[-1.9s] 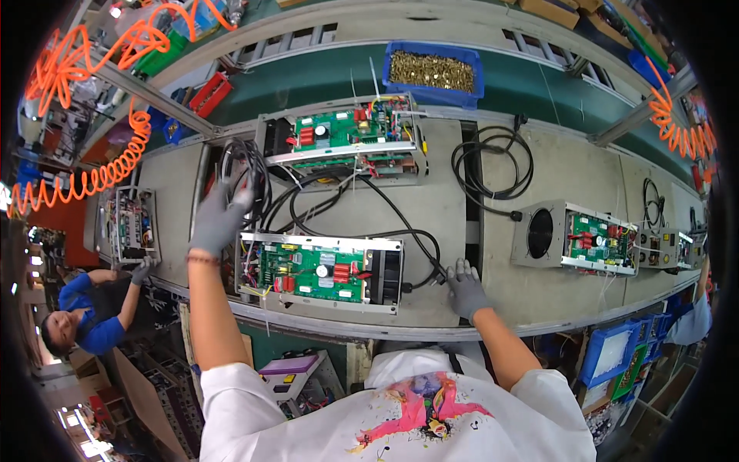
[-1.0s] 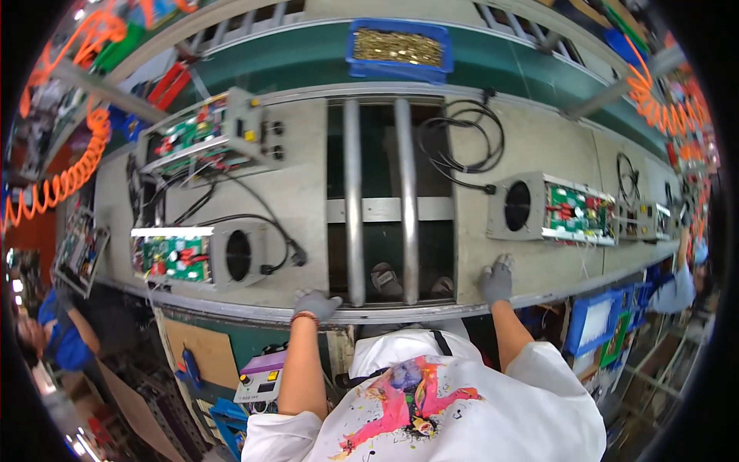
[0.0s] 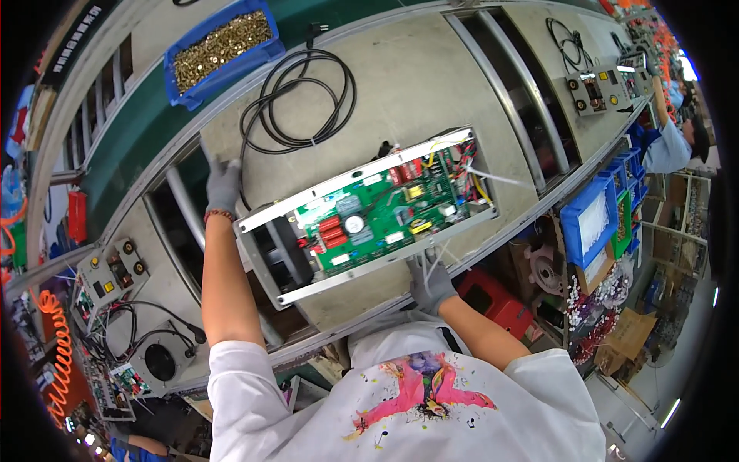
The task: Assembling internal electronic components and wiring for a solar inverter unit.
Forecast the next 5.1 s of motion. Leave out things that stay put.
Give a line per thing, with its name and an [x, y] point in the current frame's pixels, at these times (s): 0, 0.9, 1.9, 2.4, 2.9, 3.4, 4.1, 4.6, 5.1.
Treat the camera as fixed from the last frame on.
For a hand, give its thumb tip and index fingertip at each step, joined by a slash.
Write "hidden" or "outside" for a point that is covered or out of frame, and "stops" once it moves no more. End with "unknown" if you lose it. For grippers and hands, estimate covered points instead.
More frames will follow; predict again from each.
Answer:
gray pallet board: [369, 139] [307, 190] [262, 217] stops
gray pallet board: [572, 81] [572, 81] [572, 81] [572, 81] [572, 81] [572, 81] [581, 79] [535, 99] [464, 122]
open inverter unit with green circuit board: [369, 216] [286, 265] [261, 292] [252, 296] [248, 287] [207, 303] stops
open inverter unit with green circuit board: [600, 90] [600, 90] [600, 90] [600, 90] [600, 90] [600, 90] [600, 90] [600, 90] [492, 120]
left hand: [235, 166]/[228, 158] [192, 282]/[169, 268] [170, 296]/[148, 293] [169, 313]/[152, 311] [166, 320]/[153, 315] [174, 361]/[148, 349] [356, 278]/[320, 258] [412, 244]/[392, 215] [432, 240]/[419, 209]
right hand: [414, 279]/[411, 252] [438, 232]/[444, 203] [406, 196]/[418, 169] [403, 198]/[422, 174] [407, 202]/[423, 178] [346, 230]/[355, 207] [538, 144]/[554, 140] [487, 189]/[502, 173] [552, 181]/[564, 158]

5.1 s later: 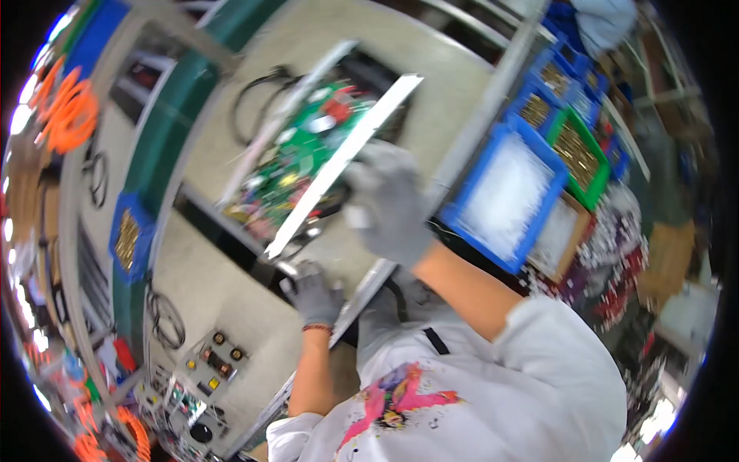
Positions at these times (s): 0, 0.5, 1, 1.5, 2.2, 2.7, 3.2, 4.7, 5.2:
gray pallet board: [335, 150] [318, 181] stops
open inverter unit with green circuit board: [318, 156] [292, 204] [264, 226] [267, 233] [273, 241] stops
white zip tie: hidden hidden [544, 165] [506, 147] [244, 277] [239, 286] [241, 293] [241, 308] [235, 308]
left hand: [337, 283]/[311, 263] [278, 286]/[243, 269] [230, 335]/[208, 324] [233, 308]/[218, 302] [242, 315]/[231, 300] [224, 324]/[221, 307] [226, 315]/[219, 305] [217, 320]/[215, 314] [216, 319]/[211, 308]
right hand: [357, 209]/[354, 176] [488, 181]/[495, 164] [548, 178]/[548, 174] [557, 147]/[544, 131] [248, 267]/[230, 261] [238, 278]/[229, 274] [232, 289]/[228, 284] [230, 306]/[232, 305] [227, 304]/[232, 301]

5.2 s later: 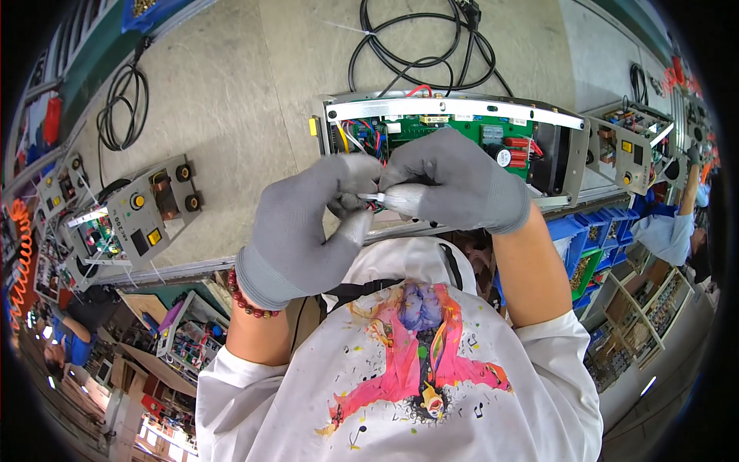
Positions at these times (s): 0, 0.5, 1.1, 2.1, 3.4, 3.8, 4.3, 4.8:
white zip tie: [374, 198] [364, 181] [418, 201] [412, 212] [355, 234] stops
white zip tie: hidden hidden hidden hidden [562, 267] [623, 267] [478, 186] [399, 190]
left hand: [362, 206]/[375, 189] [363, 189]/[369, 163] [347, 210]/[343, 179] [364, 195]/[370, 176] [357, 237]/[384, 213] [359, 236]/[384, 208] [373, 226]/[373, 216] [378, 236]/[364, 241]
right hand: [398, 199]/[394, 194] [397, 174]/[401, 180] [406, 208]/[421, 204] [388, 212]/[400, 215] [554, 278]/[554, 281] [621, 310]/[628, 284] [563, 192]/[562, 205] [450, 150]/[455, 160]

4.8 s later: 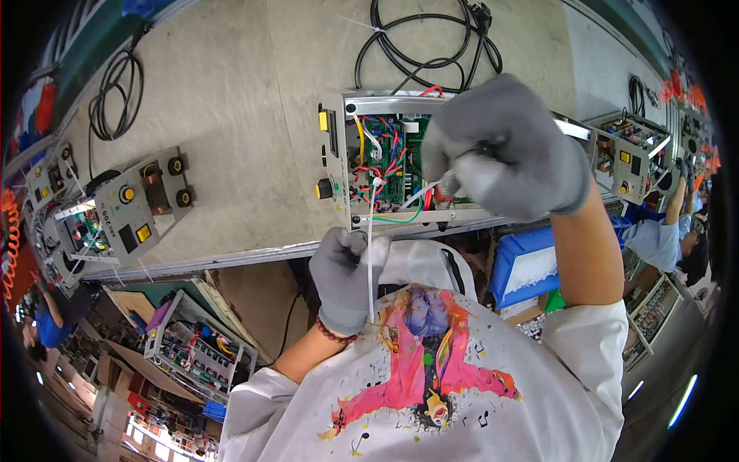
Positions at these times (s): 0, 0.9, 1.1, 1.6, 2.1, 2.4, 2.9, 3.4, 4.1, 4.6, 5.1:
open inverter unit with green circuit board: [450, 159] [450, 159] [450, 159] [450, 159] [450, 159] [450, 159] [450, 159] [450, 159] [450, 159] [450, 159] [463, 152]
white zip tie: [423, 192] [409, 212] [410, 226] [415, 235] [410, 233] [406, 241] [404, 238] [406, 233] [416, 247] [422, 257] [422, 257]
left hand: [386, 239]/[371, 243] [392, 252]/[392, 245] [396, 245]/[394, 237] [408, 246]/[405, 232] [395, 250]/[394, 230] [390, 236]/[393, 224] [385, 231]/[390, 220] [392, 231]/[388, 221] [371, 202]/[361, 193] [292, 229]/[279, 211] [414, 210]/[402, 183]
right hand: [478, 154]/[481, 164] [428, 214]/[422, 199] [428, 215]/[420, 202] [427, 236]/[418, 218] [420, 238]/[420, 227] [416, 253]/[415, 240] [403, 244]/[406, 229] [411, 236]/[412, 217] [313, 252]/[324, 242] [514, 278]/[521, 270] [537, 271]/[541, 270]

